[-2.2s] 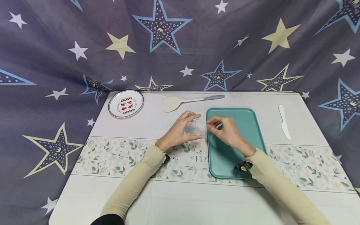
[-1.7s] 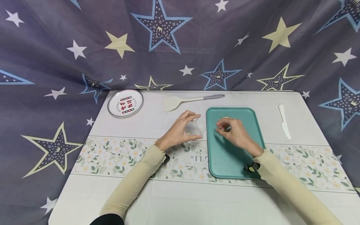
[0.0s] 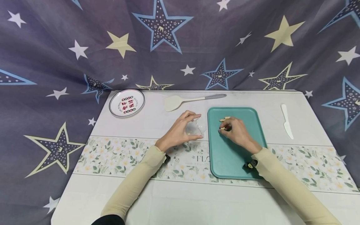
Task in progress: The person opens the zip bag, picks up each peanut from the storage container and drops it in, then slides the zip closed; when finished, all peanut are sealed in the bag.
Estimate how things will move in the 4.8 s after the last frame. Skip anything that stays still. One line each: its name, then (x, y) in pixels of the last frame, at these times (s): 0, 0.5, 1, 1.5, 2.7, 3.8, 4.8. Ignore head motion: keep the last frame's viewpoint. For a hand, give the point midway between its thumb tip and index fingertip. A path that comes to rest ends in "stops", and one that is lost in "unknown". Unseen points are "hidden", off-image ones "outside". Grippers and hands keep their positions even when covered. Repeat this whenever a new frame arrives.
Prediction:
peanut in shell: (222, 129) (221, 129) (216, 127) (210, 126) hidden hidden hidden
right hand: (216, 129) (215, 128) (211, 127) (205, 125) (202, 124) (226, 119) (225, 122)

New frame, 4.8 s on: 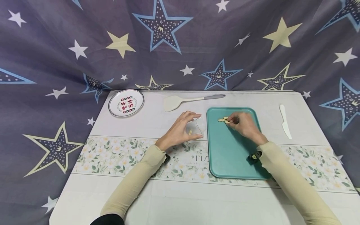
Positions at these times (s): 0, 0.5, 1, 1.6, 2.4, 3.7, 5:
peanut in shell: (227, 122) (224, 125) (218, 125) (209, 125) (201, 127) hidden hidden
right hand: (224, 122) (221, 126) (214, 125) (205, 125) (197, 127) (218, 122) (221, 117)

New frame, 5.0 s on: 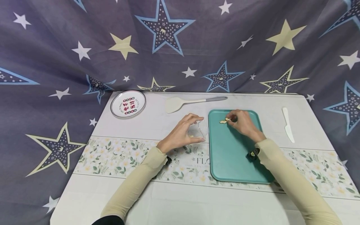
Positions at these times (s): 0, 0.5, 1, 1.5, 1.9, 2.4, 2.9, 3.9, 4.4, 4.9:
peanut in shell: (228, 119) (228, 119) (227, 122) (222, 127) (215, 128) (207, 128) (204, 129) hidden hidden hidden
right hand: (223, 120) (224, 120) (223, 123) (217, 127) (211, 129) (202, 128) (199, 129) (209, 126) (217, 121) (218, 119)

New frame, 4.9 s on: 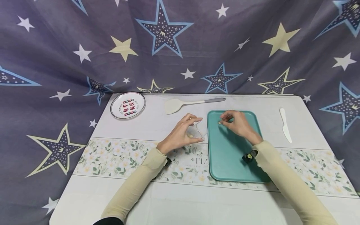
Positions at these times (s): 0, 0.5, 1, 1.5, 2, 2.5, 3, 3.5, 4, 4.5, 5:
peanut in shell: (220, 122) (222, 122) (220, 123) (219, 124) (216, 124) (210, 125) (204, 127) (203, 129) hidden hidden hidden
right hand: (217, 120) (216, 122) (215, 124) (215, 125) (212, 124) (206, 126) (200, 128) (199, 129) (200, 129) (203, 125) (201, 122)

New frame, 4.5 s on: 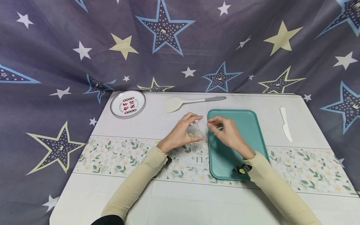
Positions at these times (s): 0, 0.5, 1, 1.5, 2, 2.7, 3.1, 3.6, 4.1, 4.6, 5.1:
clear zip bag: (196, 131) (196, 131) (197, 130) (198, 130) (196, 134) (194, 139) (193, 139) stops
left hand: (200, 127) (200, 127) (200, 127) (198, 121) (194, 120) (187, 121) (185, 121) stops
right hand: (203, 123) (201, 121) (200, 123) (203, 124) (203, 123) (196, 123) (190, 123) (187, 123) (186, 123) (188, 124) (192, 126)

